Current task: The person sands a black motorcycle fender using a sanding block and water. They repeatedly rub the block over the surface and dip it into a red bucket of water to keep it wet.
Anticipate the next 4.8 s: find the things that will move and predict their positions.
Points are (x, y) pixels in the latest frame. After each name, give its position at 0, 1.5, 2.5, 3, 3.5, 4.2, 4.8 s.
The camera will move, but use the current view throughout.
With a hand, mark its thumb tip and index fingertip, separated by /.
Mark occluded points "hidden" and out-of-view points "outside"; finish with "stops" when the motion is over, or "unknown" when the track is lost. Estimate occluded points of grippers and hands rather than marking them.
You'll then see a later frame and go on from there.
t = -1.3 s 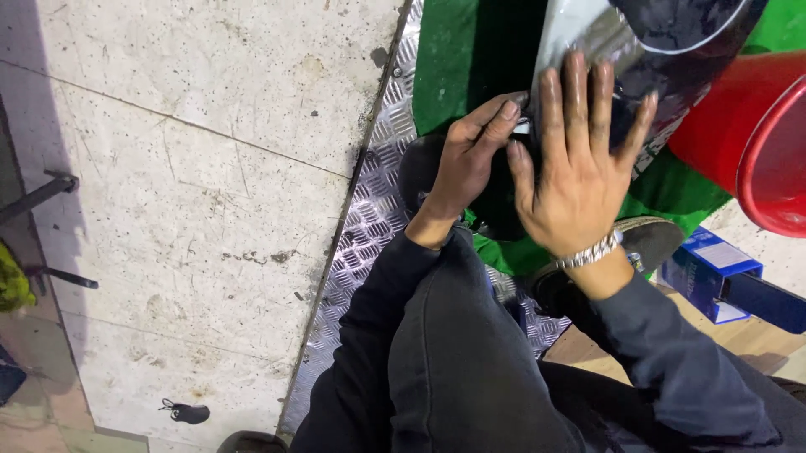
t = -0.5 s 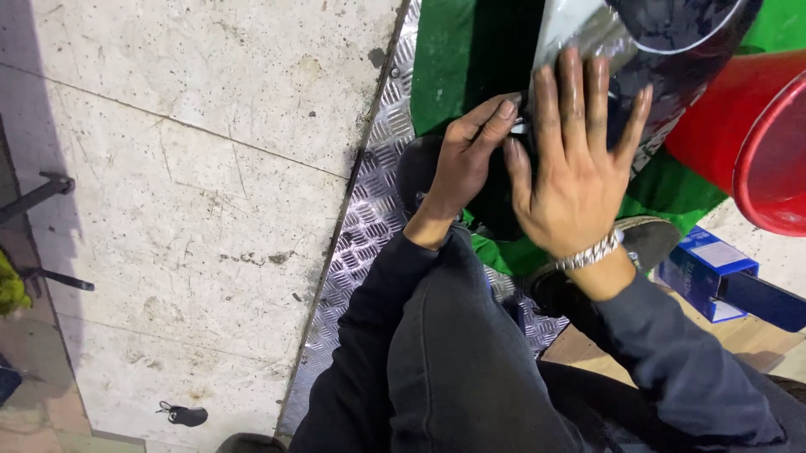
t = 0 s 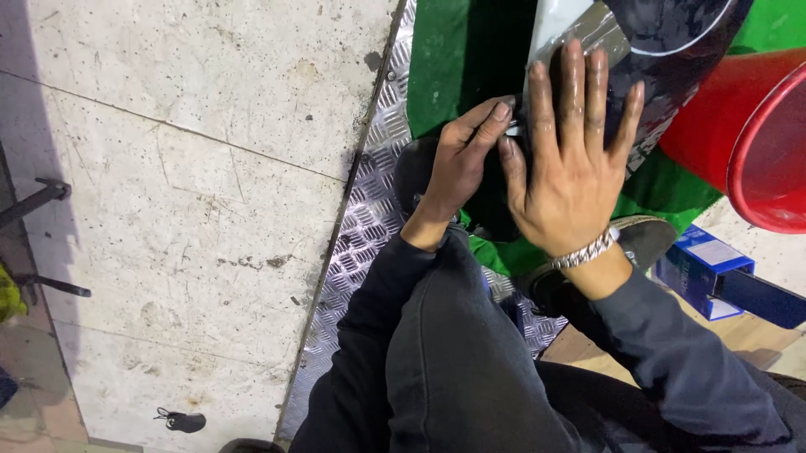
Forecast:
grey-brown sanding block: (589, 43) (592, 42) (581, 68) (590, 43) (592, 55) (588, 45) (579, 55)
right hand: (499, 133)/(538, 61) (505, 129)/(545, 57) (503, 153)/(532, 85) (504, 128)/(541, 56) (506, 144)/(541, 72) (507, 132)/(538, 60) (508, 135)/(537, 68)

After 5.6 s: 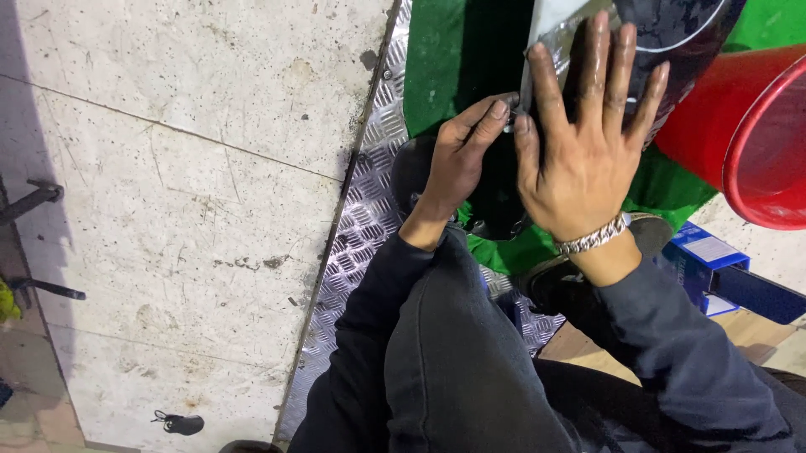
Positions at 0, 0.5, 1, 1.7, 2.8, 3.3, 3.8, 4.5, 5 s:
grey-brown sanding block: (579, 35) (586, 38) (583, 69) (591, 67) hidden hidden hidden (583, 118) (578, 25)
black motorcycle fender: (646, 54) (645, 52) (642, 53) (652, 52) (649, 68) (640, 65) (648, 67) (646, 29) (662, 15)
left hand: (502, 115)/(518, 96) (502, 113)/(517, 98) (502, 111)/(519, 100) (506, 112)/(523, 99) (515, 111)/(531, 99) (509, 108)/(519, 98) (510, 112)/(526, 99) (494, 104)/(511, 89) (488, 120)/(504, 109)
right hand: (515, 109)/(535, 39) (513, 129)/(535, 57) (515, 149)/(538, 83) (514, 156)/(546, 86) (763, 133)/(775, 104) unknown

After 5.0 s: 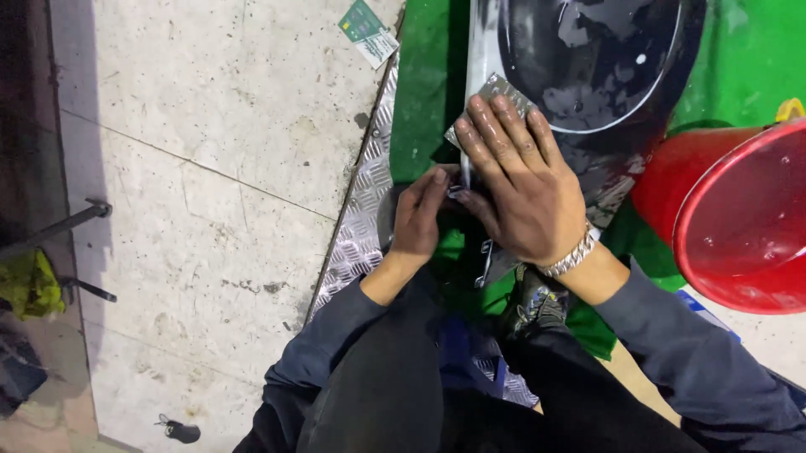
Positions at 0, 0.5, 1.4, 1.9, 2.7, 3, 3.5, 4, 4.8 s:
grey-brown sanding block: (489, 113) (499, 37) (499, 143) (503, 165) (504, 147) (499, 146) (500, 133) (499, 135) (451, 94)
black motorcycle fender: (582, 101) (607, 93) (594, 94) (588, 91) (589, 104) (590, 106) (587, 106) (588, 104) (587, 99)
left hand: (442, 179)/(462, 170) (448, 182)/(465, 168) (451, 182)/(469, 184) (456, 168)/(471, 157) (457, 170)/(476, 159) (456, 175)/(474, 172) (480, 150)/(475, 164) (481, 156)/(479, 155) (432, 116)/(446, 132)
right hand: (460, 199)/(464, 124) (470, 115)/(470, 36) (462, 204)/(474, 143) (467, 220)/(475, 163) (462, 208)/(480, 144) (464, 207)/(481, 140) (493, 185)/(562, 117) (482, 194)/(564, 116) (485, 194)/(561, 118)

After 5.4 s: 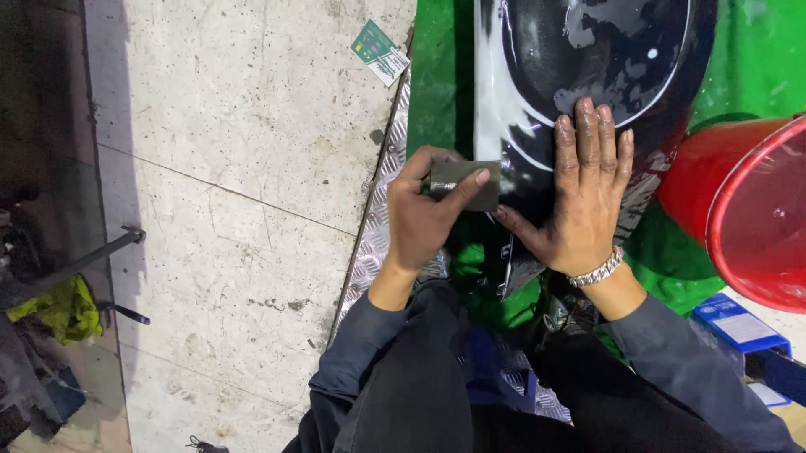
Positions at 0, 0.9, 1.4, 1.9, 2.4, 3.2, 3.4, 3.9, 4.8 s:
left hand: (484, 178)/(467, 168) (495, 189)/(472, 160) (498, 197)/(483, 171) (488, 191)/(482, 174) (501, 186)/(483, 179) (489, 193)/(482, 174) (499, 185)/(483, 167) (490, 176)/(477, 159) (490, 184)/(477, 165)
right hand: (495, 201)/(563, 118) (491, 207)/(564, 121) (487, 217)/(561, 122) (484, 220)/(559, 124) (482, 221)/(559, 124) (482, 217)/(558, 124) stops

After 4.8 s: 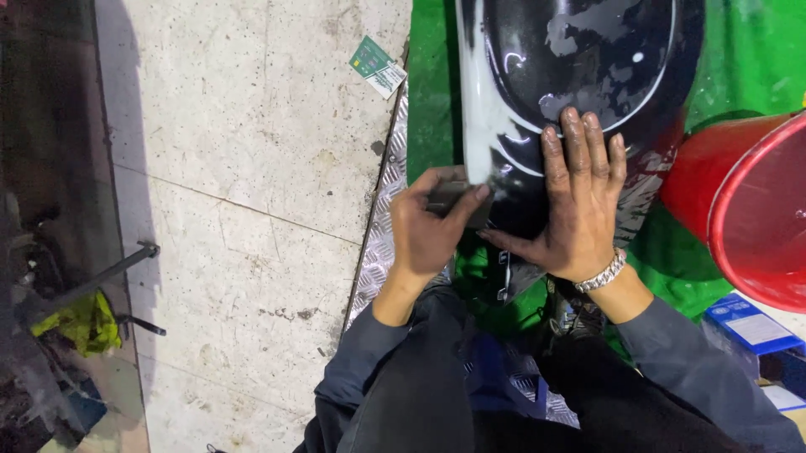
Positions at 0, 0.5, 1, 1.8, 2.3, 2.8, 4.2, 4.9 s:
grey-brown sanding block: (458, 201) (459, 191) (457, 205) (465, 192) (464, 187) (469, 173) (464, 172) (466, 183)
left hand: (481, 192)/(468, 174) (477, 182)/(469, 177) (482, 195)/(467, 178) (492, 182)/(465, 186) (491, 177)/(468, 176) (493, 160)/(470, 168) (491, 178)/(463, 154) (495, 189)/(462, 171)

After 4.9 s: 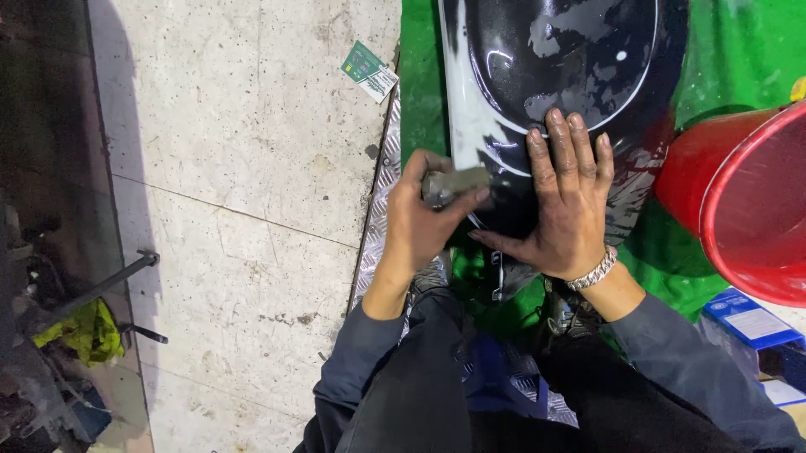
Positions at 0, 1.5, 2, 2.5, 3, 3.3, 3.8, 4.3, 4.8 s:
grey-brown sanding block: (456, 187) (495, 148) (527, 184) (540, 208) (531, 145) (527, 99) (511, 131) (511, 124) (513, 154)
black motorcycle fender: (564, 103) (585, 103) (575, 46) (576, 69) (564, 61) (568, 100) (538, 107) stops
left hand: (485, 193)/(451, 176) (466, 140)/(453, 130) (462, 159)/(456, 137) (472, 176)/(462, 154) (458, 146)/(452, 114) (468, 146)/(453, 110) (445, 184)/(437, 127) stops
right hand: (472, 226)/(532, 132) (471, 235)/(503, 149) (494, 254)/(505, 194) (499, 262)/(517, 202) (484, 209)/(503, 153) (478, 161)/(504, 97) (467, 186)/(482, 126) (469, 180)/(487, 120) (478, 207)/(485, 154)

